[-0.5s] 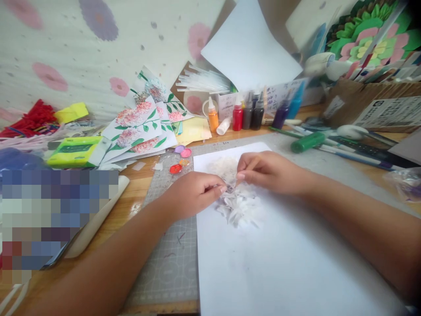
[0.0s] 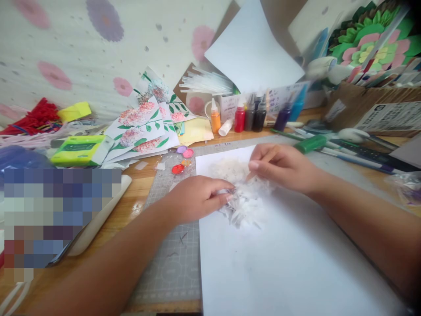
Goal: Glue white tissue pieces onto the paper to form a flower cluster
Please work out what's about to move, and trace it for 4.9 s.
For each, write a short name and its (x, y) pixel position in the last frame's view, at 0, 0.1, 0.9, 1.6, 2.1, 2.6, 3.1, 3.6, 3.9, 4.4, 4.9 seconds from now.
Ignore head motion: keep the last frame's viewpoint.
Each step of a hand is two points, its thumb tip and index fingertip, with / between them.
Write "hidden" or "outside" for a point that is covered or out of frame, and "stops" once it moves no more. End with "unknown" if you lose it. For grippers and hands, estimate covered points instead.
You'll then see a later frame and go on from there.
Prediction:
wooden craft stick: (261, 165) (259, 167) (253, 170) (292, 134) (332, 97) (279, 151) (275, 150) (268, 153) (270, 154) (265, 161) (257, 171)
left hand: (231, 196)/(235, 190) (231, 197)/(234, 191) (234, 197)/(234, 193) (217, 189)/(213, 198) (217, 181)/(218, 185) (216, 184)/(219, 188) (221, 185)/(224, 177) (222, 187)/(222, 193) (222, 186)/(217, 197) stops
right hand: (247, 166)/(254, 182) (246, 169)/(254, 185) (240, 174)/(253, 185) (233, 184)/(241, 188) (358, 79)/(324, 99) (261, 150)/(251, 147) (261, 151)/(249, 147) (258, 154)/(247, 151) (258, 156)/(247, 152) (249, 168)/(244, 176) (249, 171)/(262, 181)

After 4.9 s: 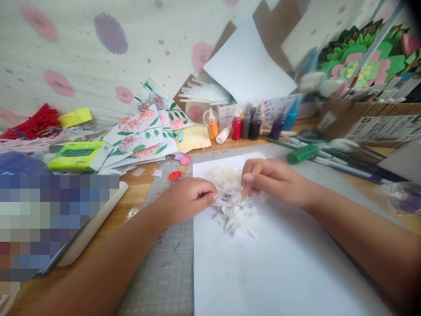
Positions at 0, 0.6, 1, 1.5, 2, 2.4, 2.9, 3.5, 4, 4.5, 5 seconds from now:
wooden craft stick: (251, 181) (246, 200) (245, 197) (244, 196) (244, 202) (242, 202) (243, 201) (250, 187) (258, 172) (245, 168) (248, 164)
left hand: (217, 195)/(214, 205) (215, 201)/(197, 210) (214, 204)/(198, 213) (216, 205)/(198, 213) (216, 205)/(198, 213) (215, 205)/(198, 213) (215, 205)/(198, 214) (216, 206)/(198, 214) (215, 206)/(197, 213) (195, 174)/(181, 187) (179, 188)/(172, 190)
right hand: (242, 181)/(255, 190) (238, 192)/(251, 204) (242, 190)/(252, 201) (242, 191)/(252, 200) (241, 195)/(248, 208) (239, 196)/(251, 207) (241, 196)/(249, 204) (236, 198)/(249, 205) (254, 162)/(259, 185) (248, 168)/(253, 176) (243, 170)/(236, 168)

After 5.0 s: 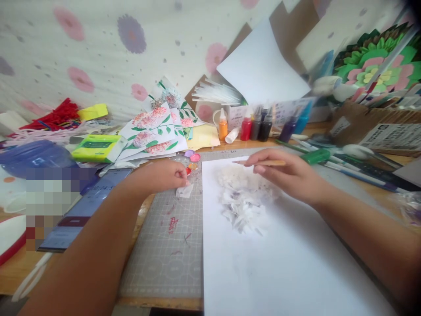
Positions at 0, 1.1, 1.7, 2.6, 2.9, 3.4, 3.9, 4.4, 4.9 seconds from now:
wooden craft stick: (262, 162) (263, 161) (240, 215) (214, 218) (225, 189) (197, 150) (187, 164) (190, 141) (190, 147)
left hand: (190, 183)/(182, 184) (175, 166)/(184, 171) (222, 199)/(232, 209) (188, 159)/(195, 159) (159, 143)/(168, 139) (246, 234)/(259, 242) (244, 221)/(251, 227) (244, 223)/(252, 230) (239, 216)/(246, 222)
right hand: (255, 168)/(248, 166) (258, 164)/(253, 164) (257, 170)/(248, 171) (247, 229)/(234, 233) (246, 198)/(231, 194) (206, 147)/(213, 149) (200, 160)/(196, 158) (202, 136)/(197, 138) (197, 141)/(194, 144)

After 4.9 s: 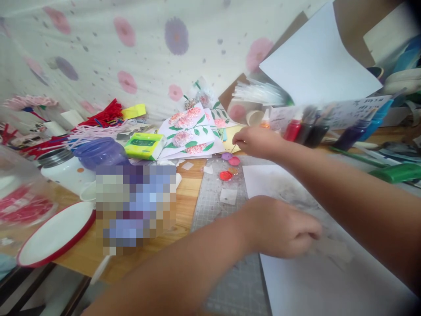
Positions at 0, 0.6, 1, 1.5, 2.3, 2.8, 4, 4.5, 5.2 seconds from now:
wooden craft stick: (234, 148) (243, 142) (246, 153) (245, 153) (245, 153) (244, 158) (244, 162) (238, 169) (234, 168)
left hand: (304, 235)/(312, 243) (304, 235)/(308, 246) (305, 236)/(313, 246) (302, 235)/(310, 245) (302, 233)/(311, 242) (303, 235)/(309, 247) (302, 236)/(309, 250) (304, 237)/(312, 251) (309, 241)/(313, 254)
right hand: (240, 142)/(235, 145) (254, 136)/(246, 138) (253, 148)/(247, 151) (256, 148)/(247, 152) (255, 149)/(248, 151) (256, 155)/(246, 158) (255, 154)/(247, 157) (251, 159)/(243, 164) (245, 160)/(237, 165)

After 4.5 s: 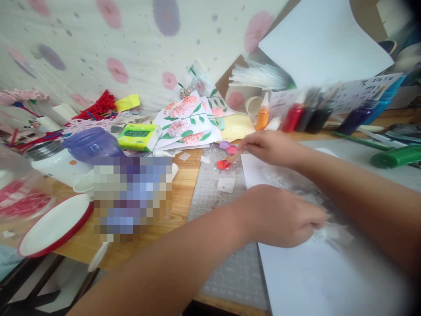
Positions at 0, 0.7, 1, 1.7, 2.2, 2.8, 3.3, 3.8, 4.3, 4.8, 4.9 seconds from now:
wooden craft stick: (236, 156) (231, 156) (231, 156) (241, 151) (240, 150) (242, 150) (241, 152) stops
right hand: (249, 146)/(241, 152) (243, 147)/(235, 153) (241, 149)/(235, 154) (254, 141)/(246, 145) (254, 142)/(246, 146) (255, 144)/(246, 147) (253, 146)/(242, 150) (258, 154)/(247, 156) (259, 153)/(248, 156) (258, 151)/(247, 154) (258, 149)/(247, 153)

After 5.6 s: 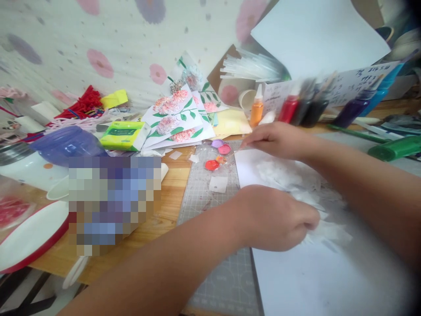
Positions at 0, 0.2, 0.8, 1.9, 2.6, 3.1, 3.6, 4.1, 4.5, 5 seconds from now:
wooden craft stick: (235, 150) (229, 153) (227, 156) (226, 154) (233, 154) (244, 150) (253, 149) (254, 158) (248, 166) (249, 170)
clear plastic paint palette: (214, 156) (214, 156) (214, 155) (211, 154) (217, 155) (224, 160) (234, 163) (233, 163) stops
left hand: (297, 223)/(306, 236) (296, 223)/(307, 236) (297, 221)/(308, 235) (297, 223)/(307, 234) (209, 133)/(211, 122) (208, 148)/(207, 155) (214, 155)/(215, 157) stops
right hand: (249, 145)/(239, 150) (248, 146)/(236, 150) (247, 150)/(233, 152) (245, 149)/(230, 152) (248, 147)/(240, 153) (258, 139)/(251, 145) (262, 137)/(255, 143) (262, 145)/(257, 151) (257, 153)/(251, 159) (257, 159)/(253, 164)

